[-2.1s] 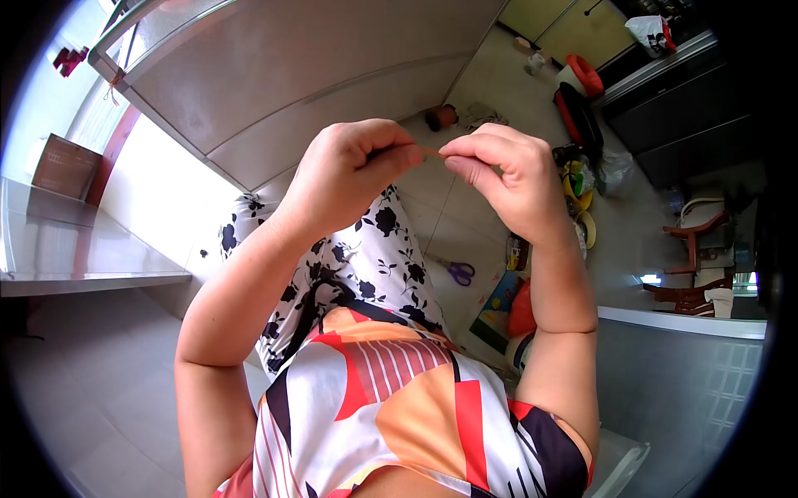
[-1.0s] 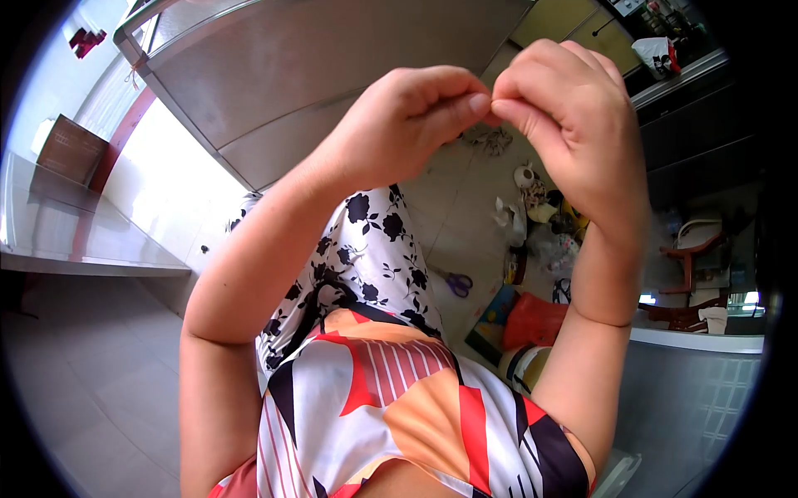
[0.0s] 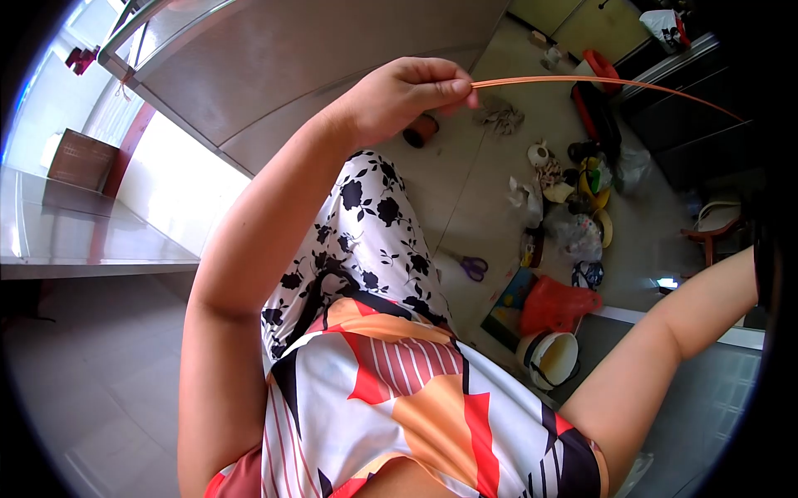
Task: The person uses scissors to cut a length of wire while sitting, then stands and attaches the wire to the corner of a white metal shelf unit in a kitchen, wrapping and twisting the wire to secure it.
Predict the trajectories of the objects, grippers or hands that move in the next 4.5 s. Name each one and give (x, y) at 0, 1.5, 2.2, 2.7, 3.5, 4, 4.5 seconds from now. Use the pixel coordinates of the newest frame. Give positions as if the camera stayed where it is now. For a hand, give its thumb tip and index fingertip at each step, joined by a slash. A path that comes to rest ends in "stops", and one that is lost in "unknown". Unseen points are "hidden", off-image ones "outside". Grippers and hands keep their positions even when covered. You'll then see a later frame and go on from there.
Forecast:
thin orange wire: (598, 80) (499, 173) (479, 114) (451, 147) (345, 186) (326, 193) (311, 181)
left hand: (463, 87)/(469, 105) (365, 125)/(363, 131) (456, 102)/(452, 98) (382, 68)/(386, 52) (324, 207)/(329, 192) (304, 192)/(314, 180) (288, 182)/(311, 156)

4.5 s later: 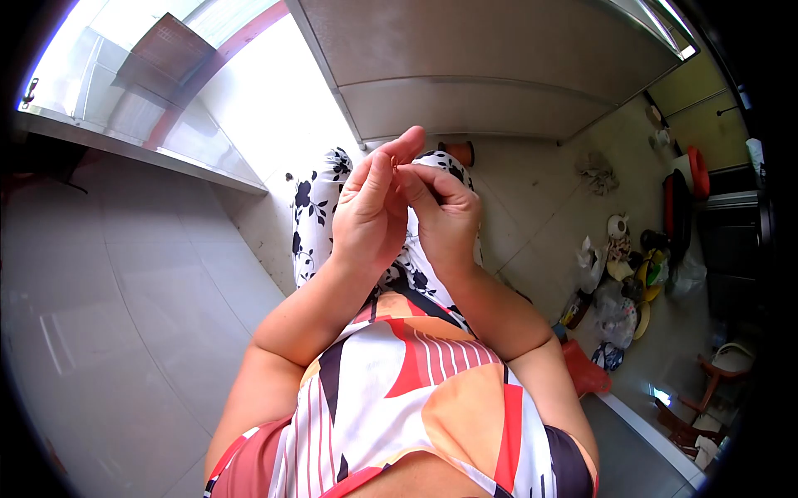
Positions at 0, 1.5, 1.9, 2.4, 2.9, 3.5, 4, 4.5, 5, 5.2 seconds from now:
thin orange wire: (395, 164) (373, 210) (406, 165) (403, 164) (407, 173) (340, 166) (423, 163) (408, 203) (412, 177) (459, 207)
left hand: (373, 158)/(402, 140) (248, 187)/(254, 179) (141, 116)/(155, 127) (83, 100)/(96, 95) (142, 79)/(151, 83) (179, 100)/(189, 107) (261, 25)/(268, 60) (64, 220)/(68, 213) (496, 165)/(488, 167) (530, 199)/(524, 200)
right hand: (405, 178)/(403, 170) (392, 218)/(410, 215) (516, 188)/(510, 189) (531, 203)/(528, 203) (531, 221)/(531, 221) (510, 314)/(520, 309) (457, 171)/(435, 187) (519, 182)/(524, 185) (534, 194)/(536, 199) (549, 198)/(550, 206)

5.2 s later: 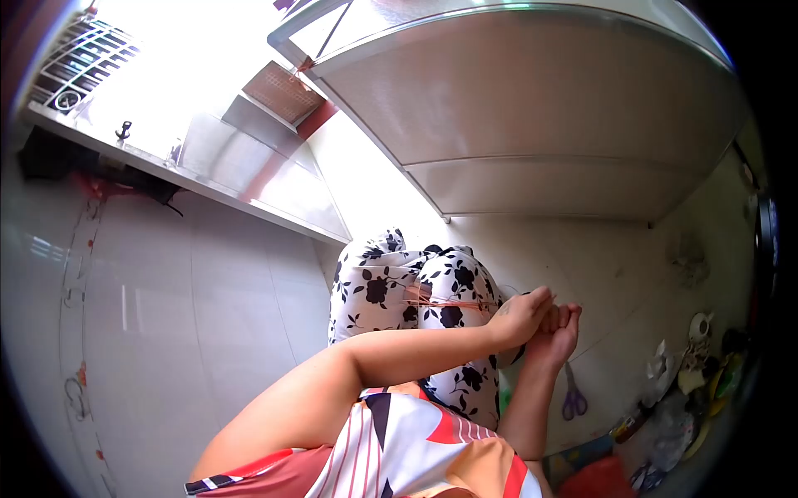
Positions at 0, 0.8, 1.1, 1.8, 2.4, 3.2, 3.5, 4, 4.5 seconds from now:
thin orange wire: (449, 304) (451, 308) (459, 321) (366, 290) (356, 299) (409, 325) (408, 328) (402, 340) (395, 342)
left hand: (539, 303)/(535, 302) (434, 299)/(432, 306) (451, 316)/(455, 315) (247, 204)/(253, 219) (168, 224)/(169, 221) (394, 325)/(394, 326) (389, 325)/(390, 326) (386, 345)/(388, 344) (381, 346)/(380, 350)
right hand: (574, 301)/(568, 312) (559, 322)/(557, 321) (460, 325)/(469, 295) (440, 332)/(438, 328) (481, 314)/(478, 312) (486, 310)/(485, 308) (568, 342)/(575, 339) (570, 394)/(578, 391) (563, 403)/(575, 403)

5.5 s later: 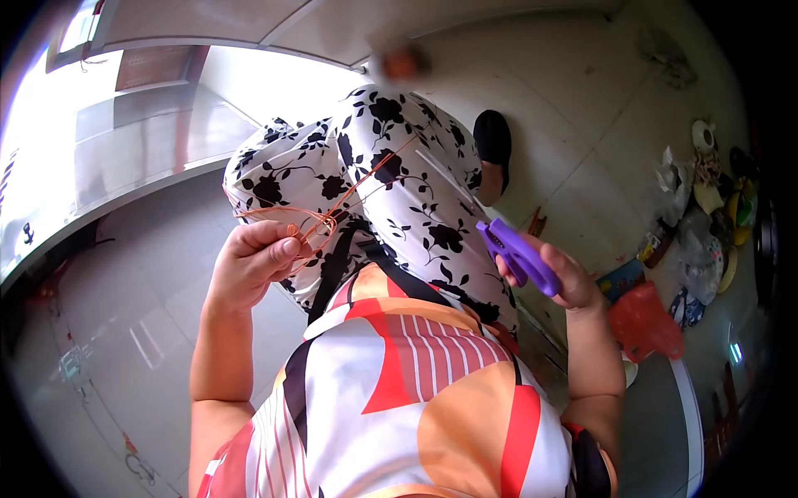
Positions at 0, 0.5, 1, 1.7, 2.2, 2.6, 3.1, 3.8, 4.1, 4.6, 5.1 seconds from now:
thin orange wire: (320, 223) (314, 220) (316, 218) (317, 227) (316, 229) (311, 226) (310, 225) (307, 226) stops
purple-handled scissors: (489, 228) (466, 225) (441, 201) (433, 202) (413, 185) (392, 174) (385, 170) (391, 167) (388, 170) (395, 168) (396, 169)
left hand: (288, 243)/(303, 242) (283, 238)/(299, 242) (286, 236)/(303, 242) (293, 250)/(302, 249) (296, 252)/(304, 257) (293, 254)/(301, 259) (290, 252)/(300, 255) (287, 251)/(298, 255) (284, 252)/(294, 258) stops
right hand: (546, 242)/(496, 242) (510, 267)/(476, 238) (488, 237)/(458, 221) (493, 243)/(452, 208) (471, 226)/(437, 194) (456, 215)/(425, 186) (452, 210)/(419, 180) (451, 212)/(414, 173) (442, 212)/(409, 175) (448, 210)/(409, 172) (439, 211)/(406, 176)

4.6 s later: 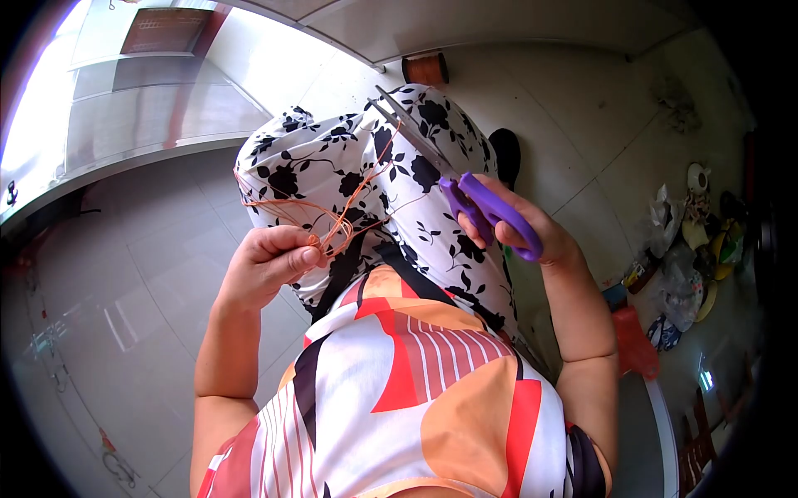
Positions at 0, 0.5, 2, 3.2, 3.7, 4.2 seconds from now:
thin orange wire: (340, 225) (338, 226) (434, 173) (405, 288) hidden hidden
purple-handled scissors: (456, 182) (451, 182) (565, 267) stops
left hand: (314, 250)/(322, 256) (311, 253)/(318, 258) (221, 228)/(285, 231) unknown
right hand: (498, 229)/(452, 185) (491, 229)/(449, 188) (618, 131)/(624, 120) unknown

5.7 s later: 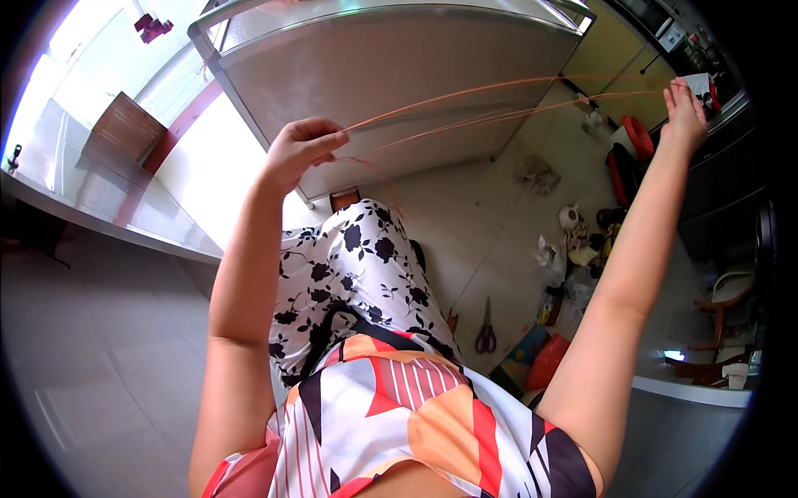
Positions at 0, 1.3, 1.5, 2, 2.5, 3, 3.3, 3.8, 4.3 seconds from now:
thin orange wire: (480, 91) (393, 137) (392, 148) (338, 152) (195, 139) (223, 151) (221, 152) (236, 184) (263, 201)
left hand: (345, 135)/(346, 137) (253, 183)/(259, 184) (240, 197)/(245, 196) (176, 242)/(179, 239) (207, 226)/(172, 131) (226, 163)/(228, 148) (227, 161)/(229, 153) (230, 194)/(238, 191) (260, 205)/(268, 201)
right hand: (681, 80)/(678, 79) (721, 124)/(714, 111) (705, 128)/(700, 120) (671, 95)/(662, 85) (204, 136)/(201, 132) (230, 140)/(236, 141) (227, 141)/(228, 141) (248, 176)/(247, 178) (270, 202)/(273, 195)

